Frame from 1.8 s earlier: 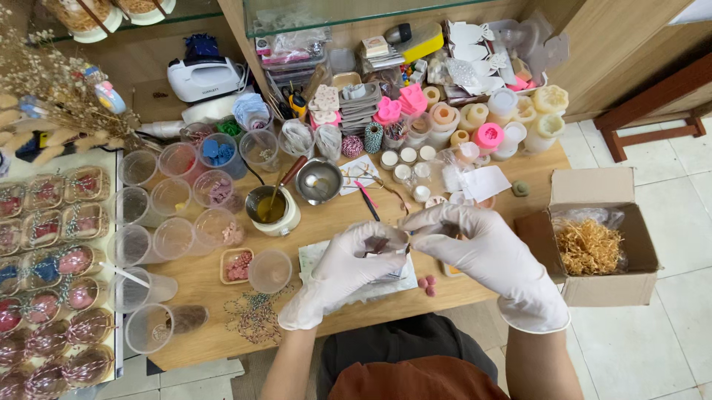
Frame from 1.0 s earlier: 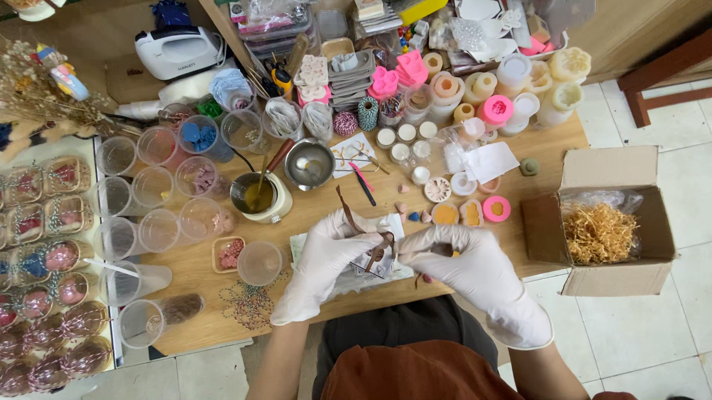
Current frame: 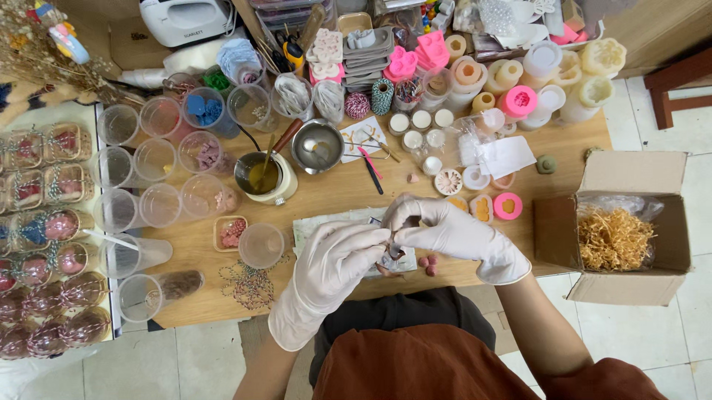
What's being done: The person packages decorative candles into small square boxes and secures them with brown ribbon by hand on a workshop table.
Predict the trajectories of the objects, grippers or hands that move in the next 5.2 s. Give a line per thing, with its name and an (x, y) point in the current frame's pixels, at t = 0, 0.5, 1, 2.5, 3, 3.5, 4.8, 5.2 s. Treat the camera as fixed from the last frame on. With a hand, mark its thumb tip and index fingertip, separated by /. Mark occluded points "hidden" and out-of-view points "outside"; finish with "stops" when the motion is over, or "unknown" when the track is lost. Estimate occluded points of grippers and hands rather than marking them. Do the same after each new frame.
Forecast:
small square gift box with ribbon: (395, 256) (367, 242) (369, 247) (364, 248) (374, 242) stops
brown ribbon: (394, 244) (376, 243) (378, 246) (374, 244) (379, 245) stops
left hand: (375, 257)/(380, 246) (336, 295)/(328, 293) (339, 306)/(331, 304) (351, 263)/(346, 262) (371, 260)/(373, 260) (373, 250)/(378, 241) (384, 252)/(382, 241) (379, 255)/(382, 248)
right hand: (399, 241)/(398, 242) (433, 193)/(433, 195) (425, 179)/(423, 176) (397, 234)/(397, 231) (396, 235)/(398, 231) (404, 243)/(400, 240) (377, 239)/(371, 233) (385, 247)/(372, 235)

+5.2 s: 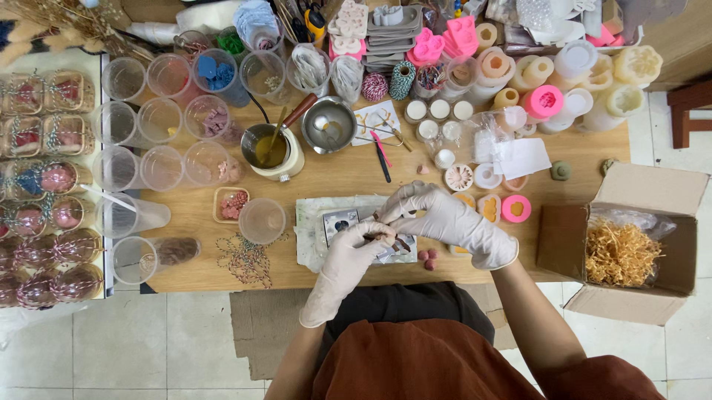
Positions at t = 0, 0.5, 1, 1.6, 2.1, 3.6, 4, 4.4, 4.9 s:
left hand: (387, 241)/(390, 234) (386, 227)/(376, 225) (384, 236)/(375, 232) (384, 241)/(376, 236) (388, 236)/(380, 229) (363, 241)/(351, 240) (364, 244)/(348, 232) (346, 243)/(341, 207) (364, 256)/(359, 228)
right hand: (395, 234)/(384, 221) (396, 217)/(398, 224) (400, 235)/(395, 212) (396, 239)/(392, 231) (397, 229)/(394, 223) (411, 217)/(408, 217) (407, 214)/(408, 222) (420, 217)/(411, 214) (414, 221)/(405, 219)

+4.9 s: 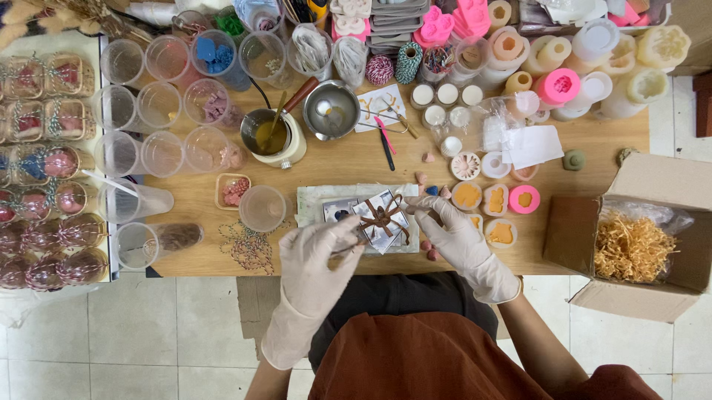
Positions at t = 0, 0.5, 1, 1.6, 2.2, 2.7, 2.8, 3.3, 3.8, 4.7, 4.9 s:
small square gift box with ribbon: (382, 221) (382, 221) (361, 232) (74, 255) outside outside outside outside stops
brown ribbon: (382, 219) (382, 219) (363, 226) (89, 248) outside outside outside outside stops
left hand: (362, 248)/(357, 221) (356, 275)/(316, 229) (374, 250)/(338, 213) (138, 274)/(81, 230) (34, 326)/outside (87, 313)/(35, 318) (86, 312)/(34, 315) outside (155, 249)/(139, 227) (286, 268)/(266, 235) (234, 279)/(206, 250)
right hand: (415, 213)/(406, 210) (421, 220)/(409, 211) (407, 234)/(400, 195) (126, 268)/(46, 203) outside outside outside outside (326, 174)/(329, 159) (340, 271)/(331, 201) (279, 259)/(263, 196)

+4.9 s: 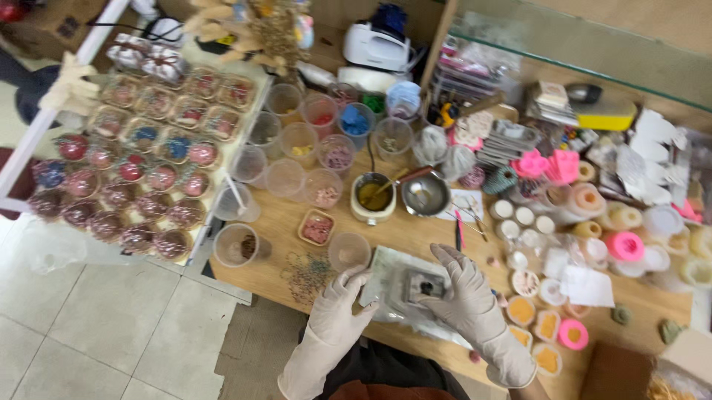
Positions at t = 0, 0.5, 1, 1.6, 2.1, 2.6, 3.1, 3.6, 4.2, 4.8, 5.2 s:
small square gift box with ribbon: (165, 64) (165, 64) (149, 64) (152, 64) (146, 55) (146, 59) (147, 58) (145, 58) (159, 55) stops
brown ribbon: (165, 61) (165, 61) (148, 62) (150, 62) (145, 54) (145, 56) (144, 55) (142, 55) (157, 53) stops
small square gift box with ribbon: (129, 52) (129, 52) (119, 58) (138, 67) (101, 47) (131, 58) (128, 55) (130, 50) stops
left hand: (377, 308)/(367, 274) (74, 127)/(78, 120) (100, 66)/(100, 26) (106, 54)/(123, 38) (56, 35)/(73, 14) (99, 45)/(117, 31) (102, 35)/(116, 36) (38, 52)/(38, 17) (88, 137)/(79, 98) (262, 261)/(200, 234) (271, 244)/(235, 235)
right hand: (420, 306)/(437, 250) (219, 183)/(223, 139) (152, 84)/(158, 39) (147, 79)/(156, 45) (138, 71)/(155, 40) (139, 73)/(150, 38) (137, 72)/(150, 37) (132, 76)/(150, 32) (161, 176)/(176, 153) (342, 284)/(344, 270) (300, 286)/(298, 273)

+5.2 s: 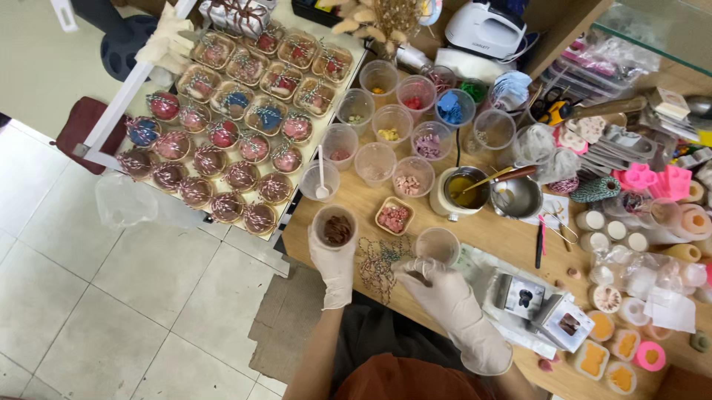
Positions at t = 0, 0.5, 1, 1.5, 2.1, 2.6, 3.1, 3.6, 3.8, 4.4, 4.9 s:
clear plastic cup of brown ribbons: (335, 228) (359, 234) (347, 236) (352, 231) (325, 213) (332, 214) (347, 225) stops
long brown ribbon: hidden hidden (357, 231) (347, 236) (553, 191) outside outside outside outside outside outside
left hand: (355, 229)/(320, 215) (364, 247)/(346, 223) (370, 248)/(326, 218) (364, 252)/(335, 219) (341, 236)/(322, 228) (348, 237)/(329, 214) (516, 268)/(489, 203) (699, 313)/(691, 320) (698, 320)/(675, 341) (688, 339)/(650, 341) (711, 393)/(684, 393)
right hand: (399, 281)/(396, 267) (375, 246)/(377, 249) (367, 233)/(369, 226) (352, 240)/(352, 237) (653, 191)/(650, 192) outside outside outside outside outside outside

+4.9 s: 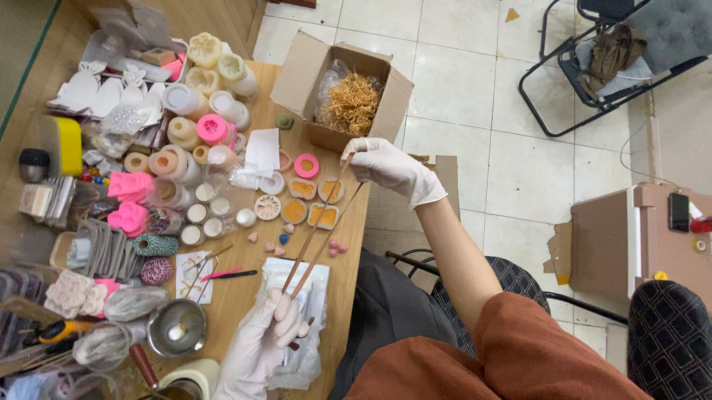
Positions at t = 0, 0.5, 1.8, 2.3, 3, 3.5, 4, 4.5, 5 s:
long brown ribbon: (317, 228) (268, 153) (224, 259) (270, 325) (307, 337) (331, 339) (312, 376) (267, 343) (271, 330)
left hand: (270, 301)/(277, 322) (251, 247)/(265, 253) (274, 367)/(278, 356) outside/(320, 399) (349, 394)/(351, 385) (342, 377)/(344, 368) outside/(287, 399) (252, 363)/(259, 362) (254, 352)/(250, 356)
right hand: (348, 162)/(347, 164) (277, 66)/(276, 68) (155, 152)/(136, 147) (204, 237)/(215, 235) (262, 309)/(271, 309) (307, 338)/(317, 336) (315, 368)/(323, 359) (273, 335)/(286, 317) (290, 343)/(249, 315)

